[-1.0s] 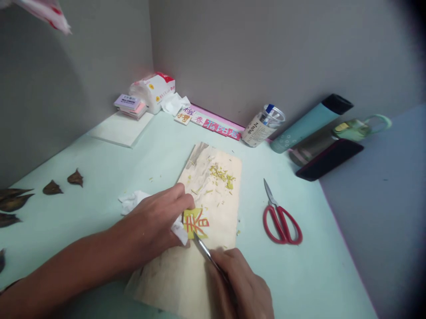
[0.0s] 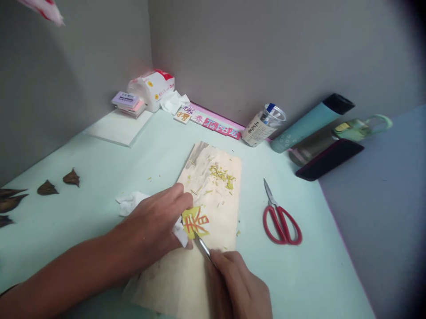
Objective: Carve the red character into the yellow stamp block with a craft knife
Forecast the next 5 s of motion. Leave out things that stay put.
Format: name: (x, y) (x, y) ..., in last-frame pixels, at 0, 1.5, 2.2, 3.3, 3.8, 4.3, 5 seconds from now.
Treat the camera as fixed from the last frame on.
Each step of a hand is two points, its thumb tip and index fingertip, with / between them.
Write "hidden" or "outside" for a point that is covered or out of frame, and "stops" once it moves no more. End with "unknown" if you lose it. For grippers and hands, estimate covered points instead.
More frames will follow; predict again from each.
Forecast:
silver craft knife: (207, 252) (213, 251) (218, 256) (213, 253) (209, 251) (210, 249) (276, 243)
crumpled white tissue: (134, 203) (133, 203) (133, 203) (134, 203) (134, 203) (134, 204) (189, 236)
left hand: (179, 230)/(186, 219) (184, 239)/(183, 220) (183, 236)/(183, 220) (183, 238)/(185, 220) (184, 235)/(186, 220) (184, 232)/(186, 221) (215, 253)/(207, 200)
right hand: (218, 268)/(205, 256) (225, 268)/(214, 250) (225, 266)/(215, 252) (222, 268)/(212, 251) (222, 268)/(211, 251) (222, 265)/(211, 250) (257, 244)/(236, 240)

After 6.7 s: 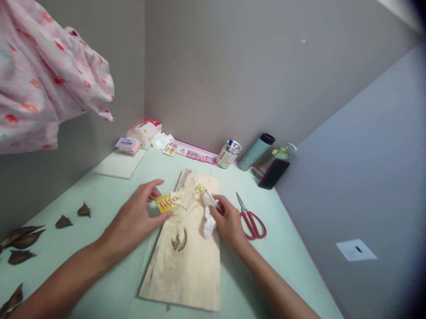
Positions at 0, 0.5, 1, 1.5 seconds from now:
yellow stamp block with red character: (168, 202) (156, 188) (183, 236) (184, 237)
silver craft knife: (214, 201) (189, 188) (216, 219) (214, 249)
crumpled white tissue: (210, 217) (194, 208) (203, 194) (203, 194)
left hand: (168, 206)/(162, 183) (158, 199)/(141, 178) (174, 240)/(188, 217) (181, 243)/(189, 219)
right hand: (213, 210)/(207, 205) (194, 197)/(186, 193) (221, 221)/(218, 229) (221, 255)/(210, 248)

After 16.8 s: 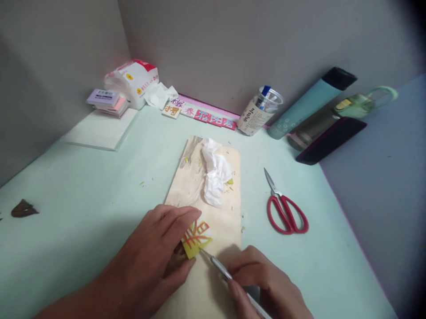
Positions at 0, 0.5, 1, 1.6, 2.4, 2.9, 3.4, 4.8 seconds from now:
silver craft knife: (230, 279) (218, 280) (218, 279) (210, 272) (216, 281) (216, 279) hidden (233, 280)
right hand: (234, 273)/(231, 295) (225, 273)/(221, 299) (224, 275)/(222, 302) (218, 277)/(206, 288) (219, 280)/(213, 300) (222, 279)/(216, 303) unknown

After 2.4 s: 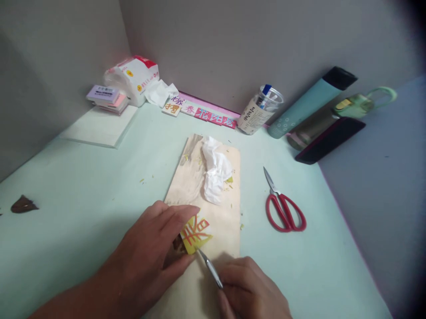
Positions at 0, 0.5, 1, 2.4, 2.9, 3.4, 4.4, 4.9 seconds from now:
silver craft knife: (216, 276) (215, 274) hidden (232, 275) (228, 280) (230, 279) (230, 279) (215, 278)

